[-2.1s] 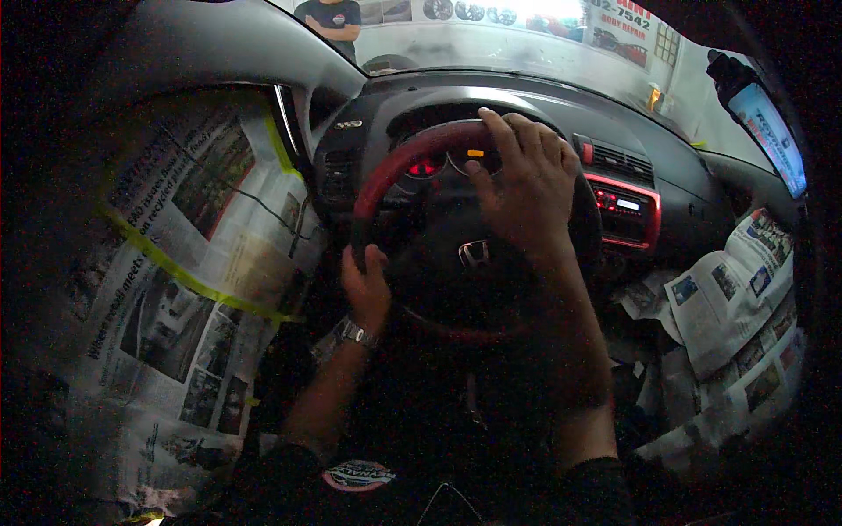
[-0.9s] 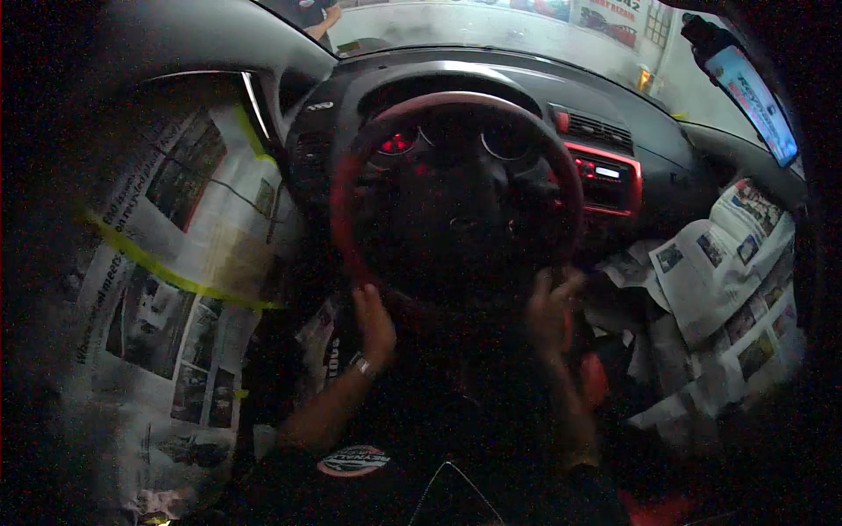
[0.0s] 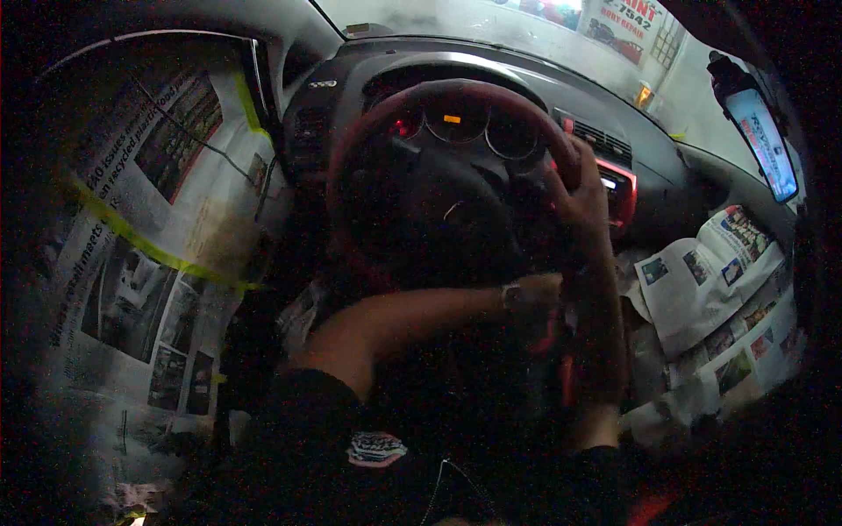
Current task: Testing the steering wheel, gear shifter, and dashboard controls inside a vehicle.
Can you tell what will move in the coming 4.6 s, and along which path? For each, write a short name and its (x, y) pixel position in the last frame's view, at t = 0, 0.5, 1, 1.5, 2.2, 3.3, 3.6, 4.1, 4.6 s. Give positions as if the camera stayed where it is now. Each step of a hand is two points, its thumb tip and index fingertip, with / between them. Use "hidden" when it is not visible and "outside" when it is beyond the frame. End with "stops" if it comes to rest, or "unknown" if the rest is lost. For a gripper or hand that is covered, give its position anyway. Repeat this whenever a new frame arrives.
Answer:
red and black steering wheel: (451, 197) (452, 200) (442, 198) (454, 203) (464, 206) (427, 201) (447, 202) (441, 203) (430, 194)
gear shifter with silver knob: (555, 296) (555, 296) (541, 299) (563, 306) (565, 308) (556, 316) stops
left hand: (547, 320)/(546, 313) (403, 188)/(391, 159) (338, 159)/(313, 142) (360, 170)/(337, 151) (349, 182)/(340, 167) (307, 250)/(296, 235) (318, 232)/(315, 217) (329, 170)/(322, 161) (318, 158)/(319, 165)
right hand: (552, 156)/(562, 135) (564, 179)/(565, 161) (529, 300)/(535, 291) (551, 300)/(554, 302) (556, 299)/(559, 301) (523, 374)/(522, 376) (528, 373)/(529, 373) (536, 378)/(538, 375) (523, 355)/(528, 357)

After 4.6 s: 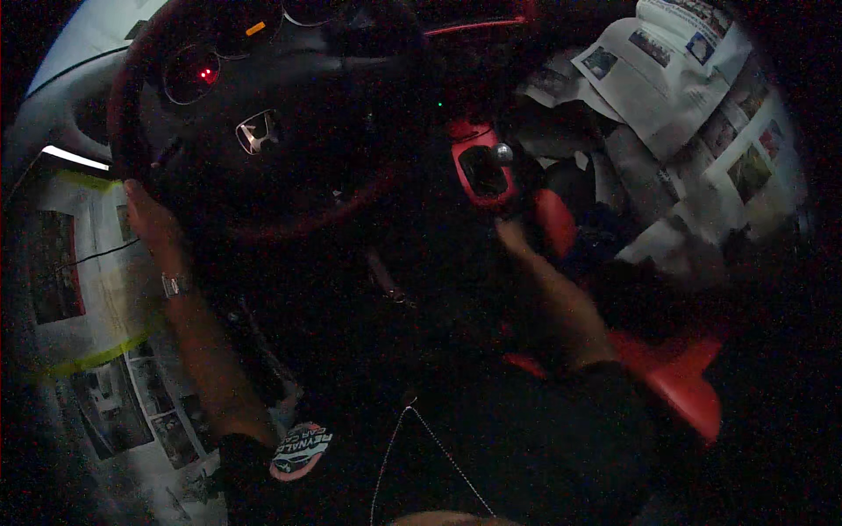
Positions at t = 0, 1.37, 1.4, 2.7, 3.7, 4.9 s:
red and black steering wheel: (266, 112) (271, 83) (273, 85) (275, 86) (287, 84) (293, 83)
gear shifter with silver knob: (501, 155) (524, 161) (525, 162) (538, 165) stops
black handbrake lever: (503, 231) hidden hidden (526, 244) (530, 245) (533, 226)
left hand: (128, 177)/(148, 174) (126, 154)/(132, 152) (127, 154)/(133, 152) (141, 150)/(160, 157) (140, 150)/(161, 159) (149, 147)/(166, 156)
right hand: (497, 212)/(504, 211) (512, 151)/(519, 140) (511, 154)/(519, 141) (517, 236)/(526, 217) (523, 237)/(530, 218) (535, 200)/(544, 187)

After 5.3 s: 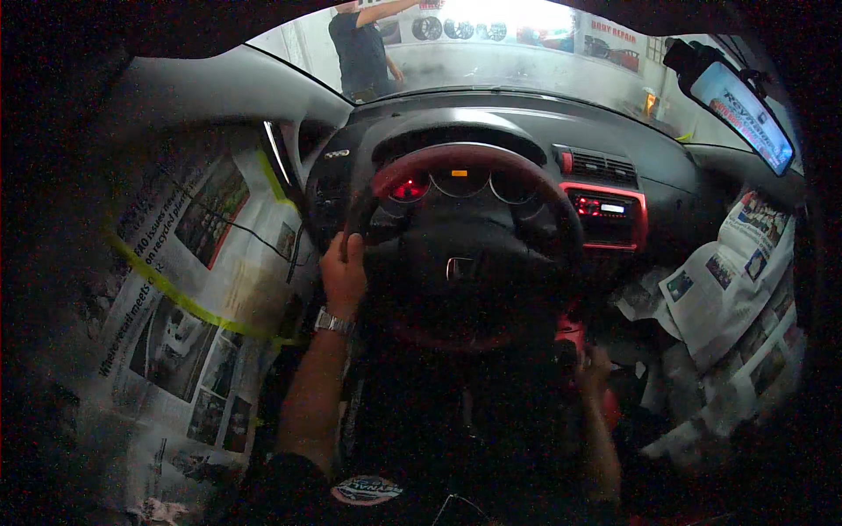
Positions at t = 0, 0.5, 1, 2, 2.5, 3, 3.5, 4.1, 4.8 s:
gear shifter with silver knob: (589, 356) (575, 347) (596, 347) (581, 368) stops
left hand: (357, 232)/(356, 242) (355, 234)/(354, 239) (354, 232)/(352, 241) (356, 235)/(353, 239) (355, 235)/(357, 241) (431, 160)/(404, 175) (601, 272)/(593, 250) (416, 306)/(412, 284) (440, 166)/(418, 159)
right hand: (583, 353)/(588, 350) (564, 343)/(571, 341) (587, 344)/(595, 344) (556, 380)/(566, 375) (541, 387)/(547, 384) (580, 315)/(581, 299) (496, 195)/(517, 151) (489, 343)/(496, 330) (539, 313)/(559, 301)

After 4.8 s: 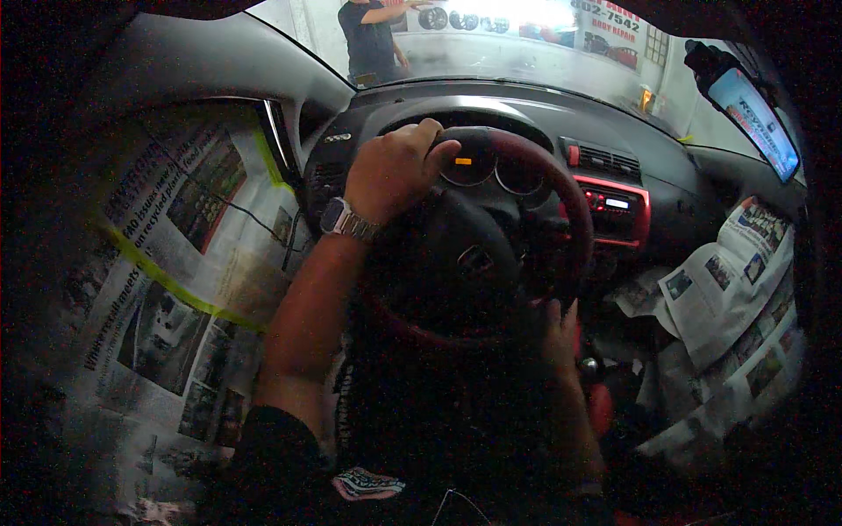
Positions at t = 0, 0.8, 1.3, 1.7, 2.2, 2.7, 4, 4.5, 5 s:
gear shifter with silver knob: (589, 366) (589, 366) (589, 366) (589, 366) hidden hidden hidden (591, 335) (579, 349)
left hand: (459, 144)/(433, 138) (497, 129)/(462, 139) (412, 319)/(407, 317) (407, 302)/(409, 307) (398, 171)/(379, 149) (378, 199)/(357, 179) (376, 199)/(352, 177) (369, 196)/(348, 177) (367, 196)/(344, 176)
right hand: (547, 308)/(565, 297) (537, 316)/(550, 309) (554, 187)/(557, 169) (335, 249)/(323, 247) (522, 346)/(500, 322) (524, 306)/(544, 260) (569, 310)/(598, 277) (578, 333)/(588, 331) (565, 341)/(579, 336)

